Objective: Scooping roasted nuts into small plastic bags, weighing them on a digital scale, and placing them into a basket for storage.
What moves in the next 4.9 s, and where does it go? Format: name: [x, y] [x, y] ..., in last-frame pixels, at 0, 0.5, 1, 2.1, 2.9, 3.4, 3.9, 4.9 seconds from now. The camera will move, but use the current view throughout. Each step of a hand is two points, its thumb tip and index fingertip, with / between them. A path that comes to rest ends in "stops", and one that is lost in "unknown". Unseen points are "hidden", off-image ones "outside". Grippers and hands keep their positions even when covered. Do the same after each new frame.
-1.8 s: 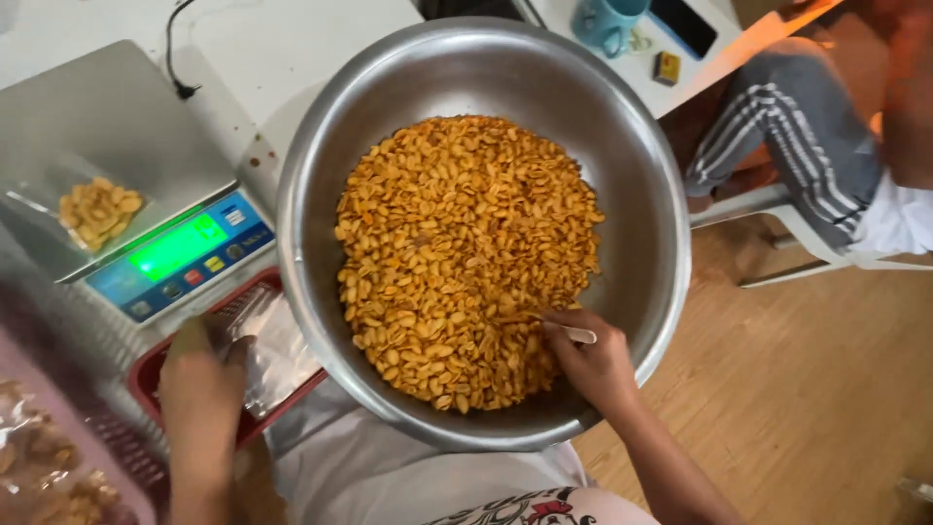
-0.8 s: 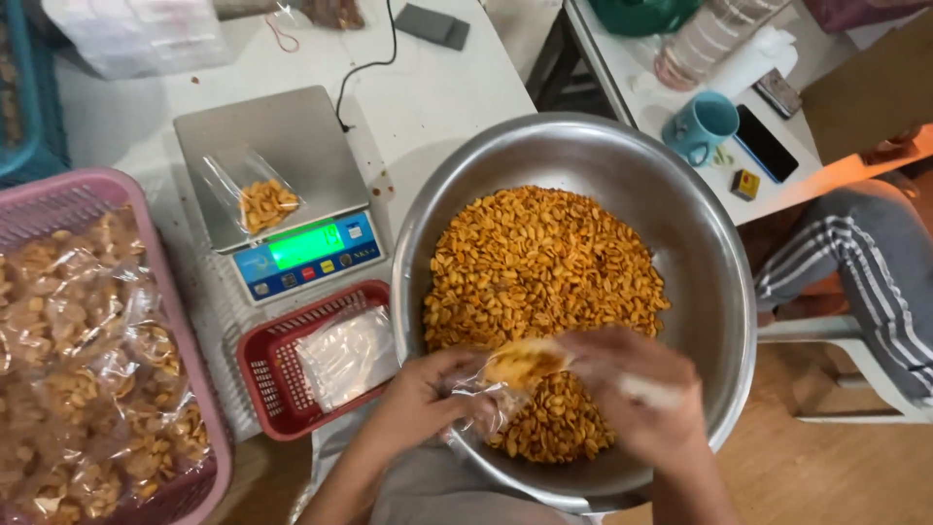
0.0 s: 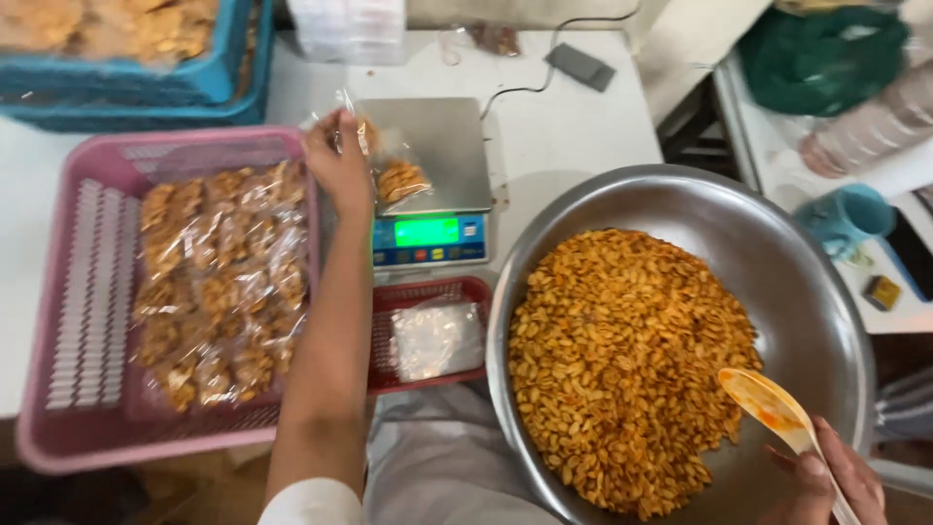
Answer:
cream plastic spoon: [795, 430] [790, 419] [698, 480] [694, 405] [797, 417] [782, 413] [701, 473] [650, 413]
small clear plastic bag: [354, 134] [234, 294] hidden hidden hidden hidden hidden hidden
small clear plastic bag: [398, 175] [398, 175] [398, 175] [398, 175] [358, 140] [189, 299] hidden hidden
small clear plastic bag: hidden hidden hidden [567, 411] [404, 178] stops
left hand: [344, 116]/[340, 113] [214, 282]/[218, 280] [429, 328]/[417, 311] [566, 418]/[578, 392] [362, 126]/[351, 125] [183, 275]/[173, 287] [436, 335]/[423, 312] [526, 346]/[534, 350]
right hand: [811, 460]/[817, 431] [812, 443]/[811, 416] [697, 480]/[695, 462] [698, 409]/[684, 392] [822, 448]/[825, 416] [772, 442]/[780, 408] [704, 480]/[710, 460] [663, 407]/[651, 397]

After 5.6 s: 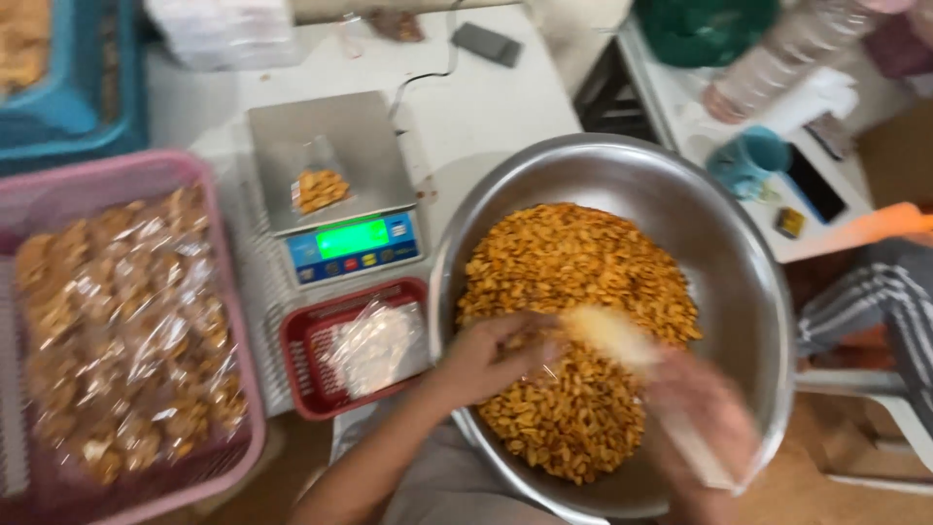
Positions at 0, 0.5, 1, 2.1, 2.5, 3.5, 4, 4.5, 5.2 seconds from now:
cream plastic spoon: [649, 372] [631, 393] [630, 386] [632, 384] [626, 365] [634, 403] [692, 400] [705, 383] [686, 394]
small clear plastic bag: [318, 181] [255, 129] [472, 334] [327, 182] [327, 182] [327, 182] [327, 182] [170, 238] hidden
small clear plastic bag: [542, 357] [335, 186] [335, 186] [280, 128] [452, 352] [507, 428] [401, 237] [330, 185] [330, 185]
left hand: [549, 353]/[556, 311] [246, 127]/[237, 126] [466, 336]/[479, 306] [236, 110]/[191, 109] [464, 386]/[440, 308] [505, 462]/[528, 376] [378, 227]/[408, 254] [179, 215]/[147, 234] [357, 341]/[349, 326]
right hand: [659, 409]/[650, 390] [635, 398]/[635, 378] [638, 378]/[630, 366] [644, 384]/[637, 367] [636, 363]/[627, 349] [640, 398]/[630, 378] [704, 397]/[699, 378] [723, 390]/[712, 376] [678, 412]/[676, 398]

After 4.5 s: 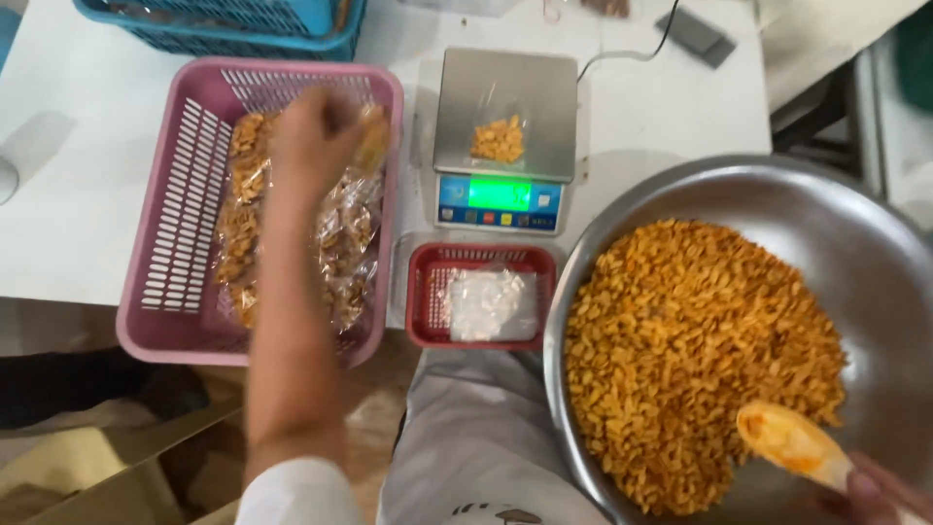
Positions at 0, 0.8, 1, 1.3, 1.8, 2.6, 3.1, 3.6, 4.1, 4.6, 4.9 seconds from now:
cream plastic spoon: [831, 464] [800, 466] [699, 451] [711, 432] [724, 416] [770, 456] [867, 471] [839, 450] [804, 500] [717, 441] [720, 425]
small clear plastic bag: [499, 134] [499, 134] [499, 134] [499, 134] [499, 134] [499, 134] [470, 90] [313, 270] hidden hidden hidden
small clear plastic bag: hidden hidden [489, 264] [470, 271] [483, 278] [664, 381] [496, 127] stops
small clear plastic bag: hidden hidden hidden hidden hidden hidden hidden hidden hidden [454, 294] [597, 389]
left hand: [378, 121]/[350, 129] [471, 284]/[469, 269] [471, 275]/[459, 274] [450, 274]/[444, 271] [456, 272]/[465, 225] [665, 372]/[688, 352] [469, 77]/[463, 76] [338, 255]/[324, 264] [466, 300]/[452, 281] [454, 289]/[465, 262] [583, 382]/[589, 388]
right hand: [855, 479]/[840, 461] [783, 480]/[786, 465] [704, 451]/[694, 440] [731, 431]/[715, 422] [740, 414]/[721, 398] [804, 495]/[799, 467] [886, 517]/[908, 482] [867, 513]/[876, 459] [791, 504]/[801, 480] [730, 438]/[721, 427] [739, 423]/[726, 410]

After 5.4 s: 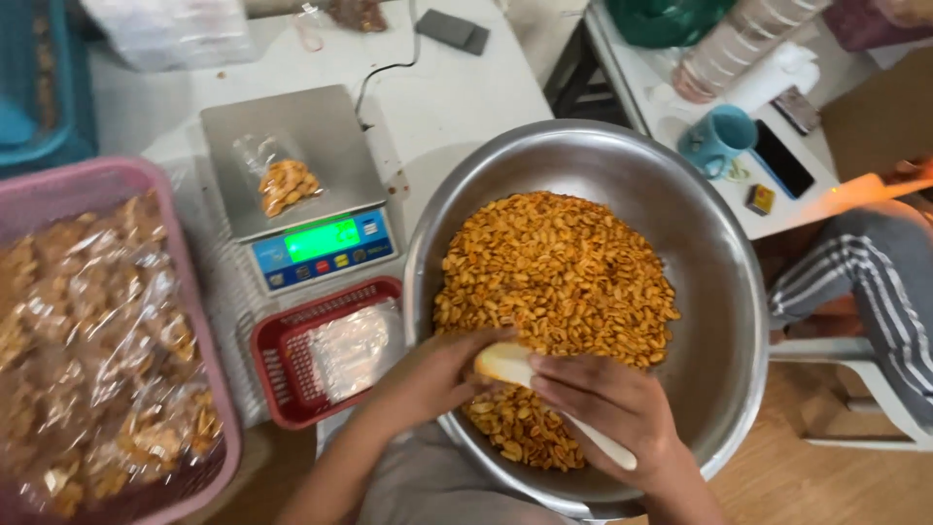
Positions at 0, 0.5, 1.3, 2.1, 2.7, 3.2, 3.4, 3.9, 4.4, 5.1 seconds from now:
cream plastic spoon: [551, 391] [703, 358] [673, 373] [668, 371] [666, 363] [676, 373] [673, 375] [675, 365] [691, 339] [615, 392]
small clear plastic bag: [280, 178] [250, 169] [483, 357] [514, 392] [278, 178] [278, 178] [278, 178] [278, 178] [111, 170] hidden
small clear plastic bag: [481, 376] [294, 175] [286, 184] [286, 184] [199, 129] [463, 312] [485, 334] [456, 294] [278, 179] [278, 179]
left hand: [502, 392]/[517, 334] [272, 175]/[264, 164] [479, 335]/[501, 305] [498, 339]/[536, 350] [200, 120]/[198, 116] [457, 304]/[464, 275] [473, 308]/[500, 293] [454, 268]/[455, 273] [103, 161]/[67, 157] [324, 337]/[318, 321]
right hand: [556, 400]/[543, 386] [723, 387]/[728, 365] [678, 384]/[685, 367] [676, 379]/[682, 363] [683, 392]/[682, 352] [688, 381]/[693, 361] [680, 383]/[686, 364] [687, 372]/[689, 353] [711, 360]/[700, 328] [642, 412]/[595, 375]

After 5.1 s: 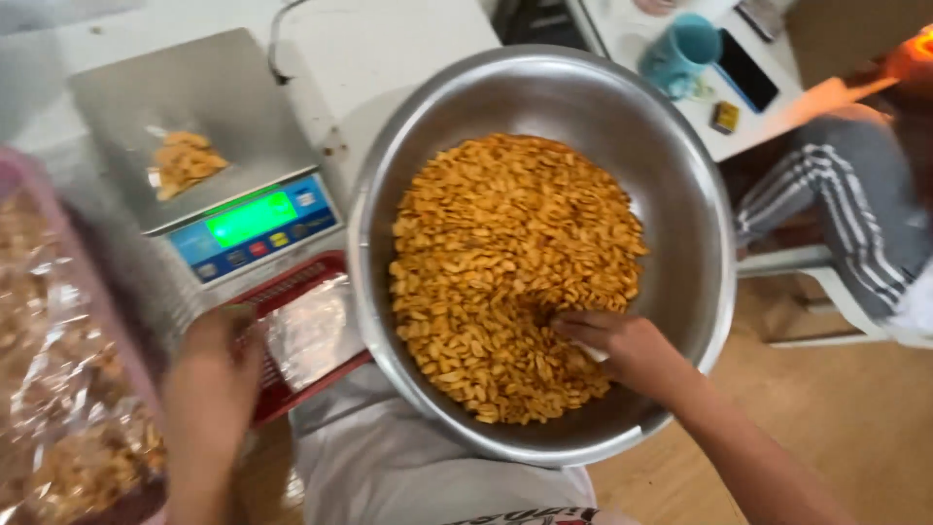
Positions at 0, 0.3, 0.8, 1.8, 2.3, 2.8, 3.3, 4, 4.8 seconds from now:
cream plastic spoon: [576, 341] [620, 332] [549, 316] [649, 290] [625, 317] [608, 335] [596, 348] [542, 332] [607, 313]
small clear plastic bag: [178, 157] [178, 157] [178, 157] [178, 157] outside outside hidden hidden hidden
small clear plastic bag: hidden hidden [240, 336] [395, 260] [169, 159] stops
small clear plastic bag: hidden hidden hidden hidden hidden hidden hidden [402, 362] [456, 340]
left hand: [256, 331]/[248, 314] [291, 325]/[269, 318] [234, 345]/[213, 322] [357, 259]/[361, 237] outside [2, 435]/[8, 454] [295, 325]/[283, 305] [386, 364]/[395, 375] [442, 296]/[475, 289]
right hand: [604, 358]/[554, 327] [624, 335]/[619, 319] [557, 311]/[544, 307] [663, 314]/[674, 290] unknown

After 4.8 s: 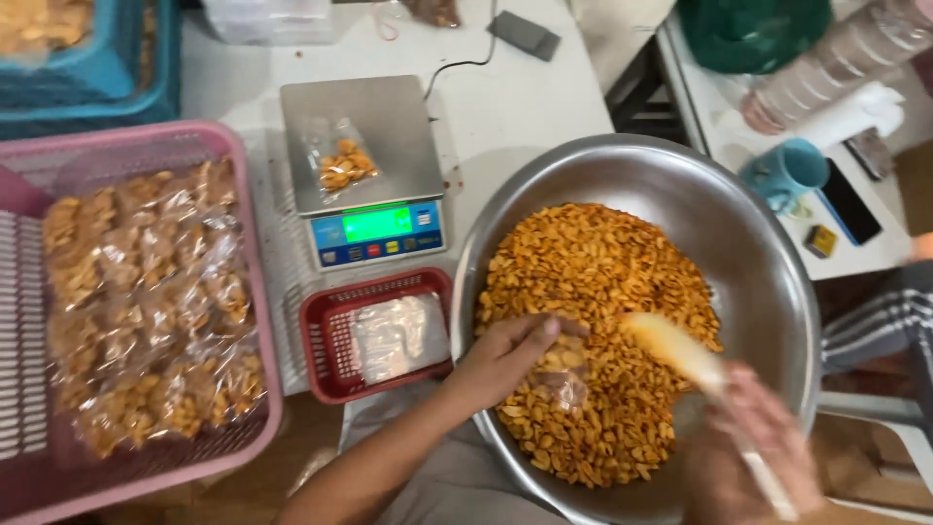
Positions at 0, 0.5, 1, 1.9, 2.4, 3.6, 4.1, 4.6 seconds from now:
cream plastic spoon: [707, 382] [764, 378] [718, 388] [627, 407] [629, 378] [774, 370] [723, 334] [620, 408]
small clear plastic bag: [341, 159] [270, 112] [105, 399] hidden hidden hidden hidden hidden
small clear plastic bag: [560, 367] [332, 162] [332, 162] [332, 162] [332, 162] [251, 128] [84, 364] hidden
small clear plastic bag: hidden hidden hidden [354, 317] [506, 398] [338, 168] stops
left hand: [555, 325]/[580, 329] [253, 104]/[245, 100] [122, 375]/[89, 374] [352, 337]/[341, 325] [503, 404]/[516, 401] [232, 110]/[215, 112] [102, 366]/[92, 364] [386, 327]/[385, 310]
right hand: [712, 427]/[723, 402] [779, 422]/[794, 373] unknown

